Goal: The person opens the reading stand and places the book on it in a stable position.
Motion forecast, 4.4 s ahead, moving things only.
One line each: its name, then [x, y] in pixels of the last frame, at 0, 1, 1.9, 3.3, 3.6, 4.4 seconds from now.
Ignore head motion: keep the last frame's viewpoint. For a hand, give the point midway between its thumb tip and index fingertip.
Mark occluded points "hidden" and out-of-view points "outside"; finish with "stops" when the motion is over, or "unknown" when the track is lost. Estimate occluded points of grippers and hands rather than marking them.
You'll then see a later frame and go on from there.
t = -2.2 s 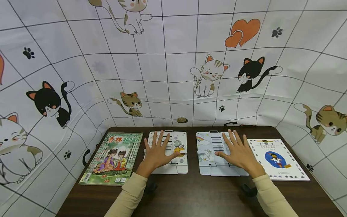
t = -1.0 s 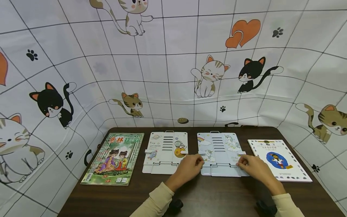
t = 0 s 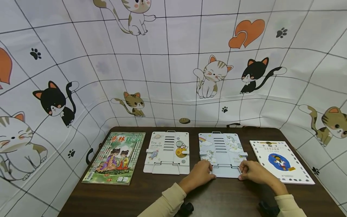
left hand: [211, 174] [212, 175] [209, 165] [203, 145] [201, 142] [203, 141]
right hand: [237, 174] [237, 176] [238, 167] [241, 144] [243, 142] [246, 146]

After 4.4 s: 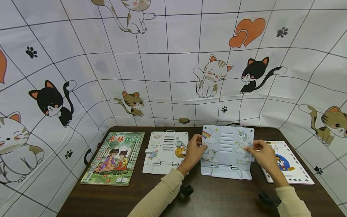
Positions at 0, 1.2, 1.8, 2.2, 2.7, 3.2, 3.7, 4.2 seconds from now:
light blue unicorn reading stand: [227, 150] [216, 151] [209, 153] stops
left hand: [203, 141] [202, 129] [204, 126] [202, 128] [201, 143] [208, 151] stops
right hand: [246, 146] [222, 160] [204, 166] [204, 165] [204, 166] [206, 163] [212, 124] [205, 123]

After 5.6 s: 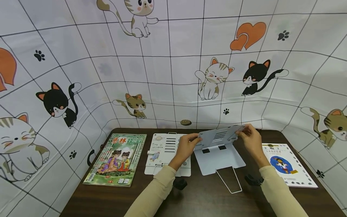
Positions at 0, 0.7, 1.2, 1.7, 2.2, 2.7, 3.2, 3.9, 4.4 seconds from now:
right hand: [236, 131] [241, 133] [224, 168] [221, 191] [223, 190] [223, 170] [222, 157] stops

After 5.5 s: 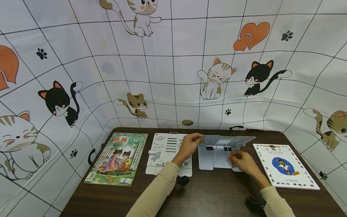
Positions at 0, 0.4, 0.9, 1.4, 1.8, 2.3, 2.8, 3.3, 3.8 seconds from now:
left hand: [202, 138] [201, 139] [200, 139] [202, 145] [206, 152] [216, 159] [229, 164] [232, 162] [214, 144]
right hand: [227, 156] [250, 142] [250, 137] [249, 133] [242, 126] [229, 120] [219, 120] [219, 120] [232, 135]

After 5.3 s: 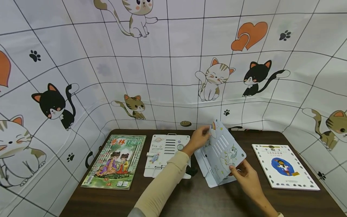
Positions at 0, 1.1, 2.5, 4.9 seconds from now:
light blue unicorn reading stand: [221, 153] [225, 149] [223, 145] [221, 143]
white book with blue circle cover: [284, 166] [284, 166] [284, 166] [273, 175]
left hand: [208, 130] [202, 136] [201, 137] [248, 169]
right hand: [228, 163] [244, 150] [242, 138] unknown

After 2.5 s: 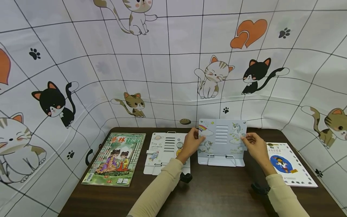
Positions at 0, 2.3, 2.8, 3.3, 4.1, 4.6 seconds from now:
white book with blue circle cover: [282, 164] [271, 172] [270, 171] [273, 169] [263, 160] [247, 147]
left hand: [200, 135] [247, 167] [247, 167] [247, 167] [241, 152] [227, 140]

